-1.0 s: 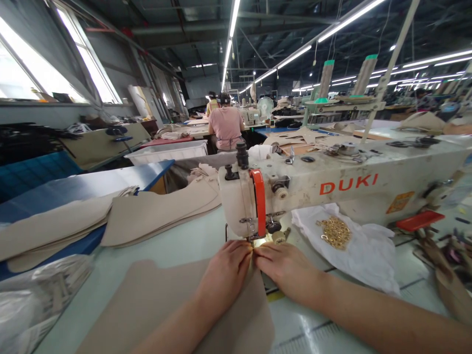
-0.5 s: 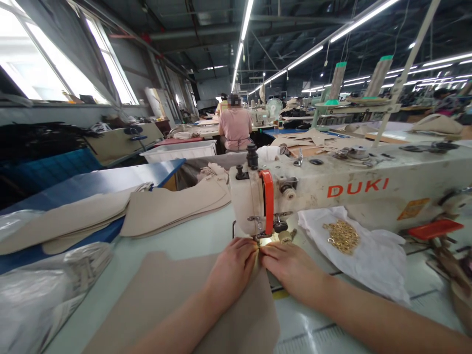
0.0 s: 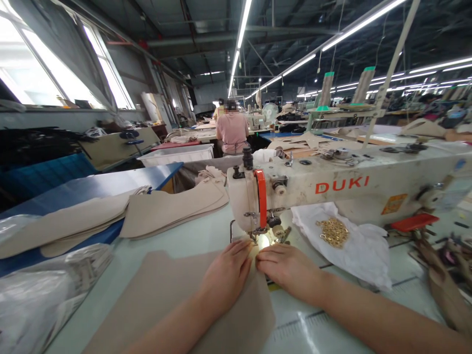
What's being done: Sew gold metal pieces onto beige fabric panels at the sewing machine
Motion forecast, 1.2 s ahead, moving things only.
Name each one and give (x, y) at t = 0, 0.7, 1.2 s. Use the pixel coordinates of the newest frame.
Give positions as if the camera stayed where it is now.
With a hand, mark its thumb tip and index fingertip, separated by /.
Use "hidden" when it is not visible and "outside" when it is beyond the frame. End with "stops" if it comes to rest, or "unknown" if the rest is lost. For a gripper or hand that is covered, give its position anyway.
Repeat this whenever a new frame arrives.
beige fabric panel: (188, 307) (186, 295) (187, 298)

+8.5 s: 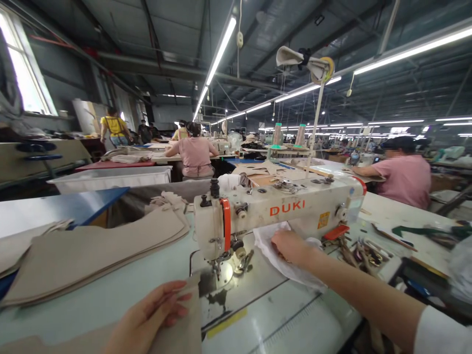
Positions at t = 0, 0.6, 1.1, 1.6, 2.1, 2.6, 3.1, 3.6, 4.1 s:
beige fabric panel: (118, 339) outside stops
small beige fabric strip: (190, 282) (192, 307) (192, 321) (192, 312) (193, 311) (192, 308) (191, 310) (191, 309) (188, 321)
small gold metal ring: hidden (263, 269) (202, 320) (203, 309) (203, 310) (203, 303) (198, 310) (197, 308) (196, 317)
left hand: (183, 297)/(184, 288) (191, 310)/(190, 313) (193, 325)/(186, 329) (188, 313)/(183, 319) (187, 316)/(185, 322) (184, 313)/(181, 320) (184, 316)/(183, 322) (182, 314)/(180, 320) (188, 323)/(180, 328)

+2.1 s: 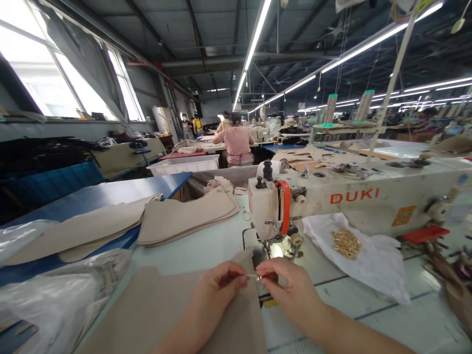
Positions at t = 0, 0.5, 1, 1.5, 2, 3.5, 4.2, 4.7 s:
small beige fabric strip: (251, 276) (250, 274) (250, 276) (249, 274) (248, 284) (244, 295) (251, 284) (250, 282)
small gold metal ring: (259, 278) (259, 273) (256, 277) (255, 275) (254, 282) (247, 295) (254, 284) (254, 281)
left hand: (246, 279)/(245, 284) (244, 276)/(241, 280) (244, 278)/(243, 283) (242, 276)/(241, 281) (250, 286)/(242, 287) (240, 303)/(242, 297) (252, 289)/(242, 286) (243, 285)/(242, 286)
right hand: (266, 280)/(256, 275) (260, 271)/(257, 271) (258, 282)/(258, 275) (254, 277)/(252, 281) (254, 282)/(253, 287) (243, 306)/(253, 295) (256, 285)/(261, 290) (257, 287)/(253, 285)

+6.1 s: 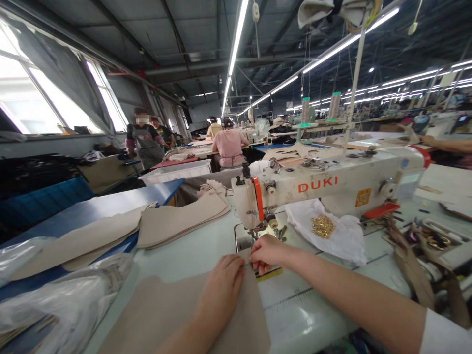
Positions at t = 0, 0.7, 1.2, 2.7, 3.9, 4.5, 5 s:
beige fabric panel: (184, 317) (187, 312) (187, 313) (186, 309) stops
left hand: (242, 269)/(248, 268) (244, 264)/(250, 269) (244, 263)/(250, 269) (246, 263)/(250, 270) stops
right hand: (247, 263)/(251, 264) (259, 262)/(255, 267) (258, 266)/(259, 270) (254, 289)/(255, 286) (254, 290)/(255, 292) (254, 291)/(256, 292) (255, 281)/(253, 278)

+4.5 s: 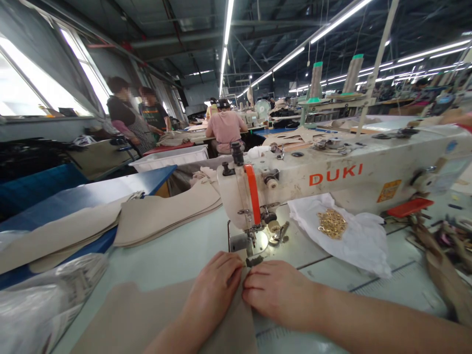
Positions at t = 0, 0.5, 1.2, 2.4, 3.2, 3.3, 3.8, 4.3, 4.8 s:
beige fabric panel: (166, 322) (164, 327) (160, 337) (189, 285) (190, 288) (189, 291) (185, 307) (187, 291) (188, 283)
left hand: (242, 267)/(247, 273) (241, 267)/(246, 273) (237, 271)/(246, 272) (252, 246)/(256, 248) (250, 244)/(256, 248) (250, 244)/(256, 248) (248, 258)/(256, 250) (248, 255)/(255, 247) (246, 253)/(254, 245)
right hand: (248, 305)/(250, 305) (249, 293)/(247, 288) (249, 290)/(250, 288) (260, 262)/(256, 261) (258, 262)/(254, 258) (258, 265)/(255, 262) (260, 275)/(260, 273) (260, 271)/(261, 270) (260, 266)/(260, 267)

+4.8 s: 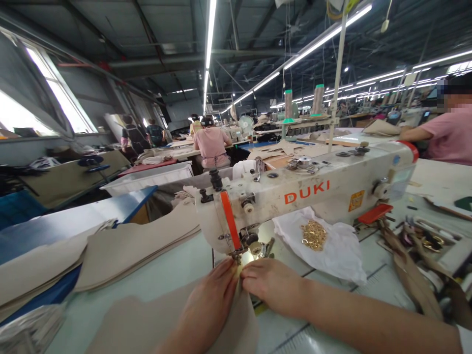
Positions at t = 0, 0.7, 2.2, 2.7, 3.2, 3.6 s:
beige fabric panel: (166, 326) outside (145, 241) stops
beige fabric panel: (33, 270) (33, 270) (33, 270) outside outside outside
left hand: (232, 279)/(241, 269) (219, 325)/(233, 297) (169, 248)/(163, 241) (76, 254)/(68, 249) (12, 268)/(55, 270) (151, 340)/(179, 303)
right hand: (247, 292)/(248, 293) (236, 326)/(237, 324) unknown

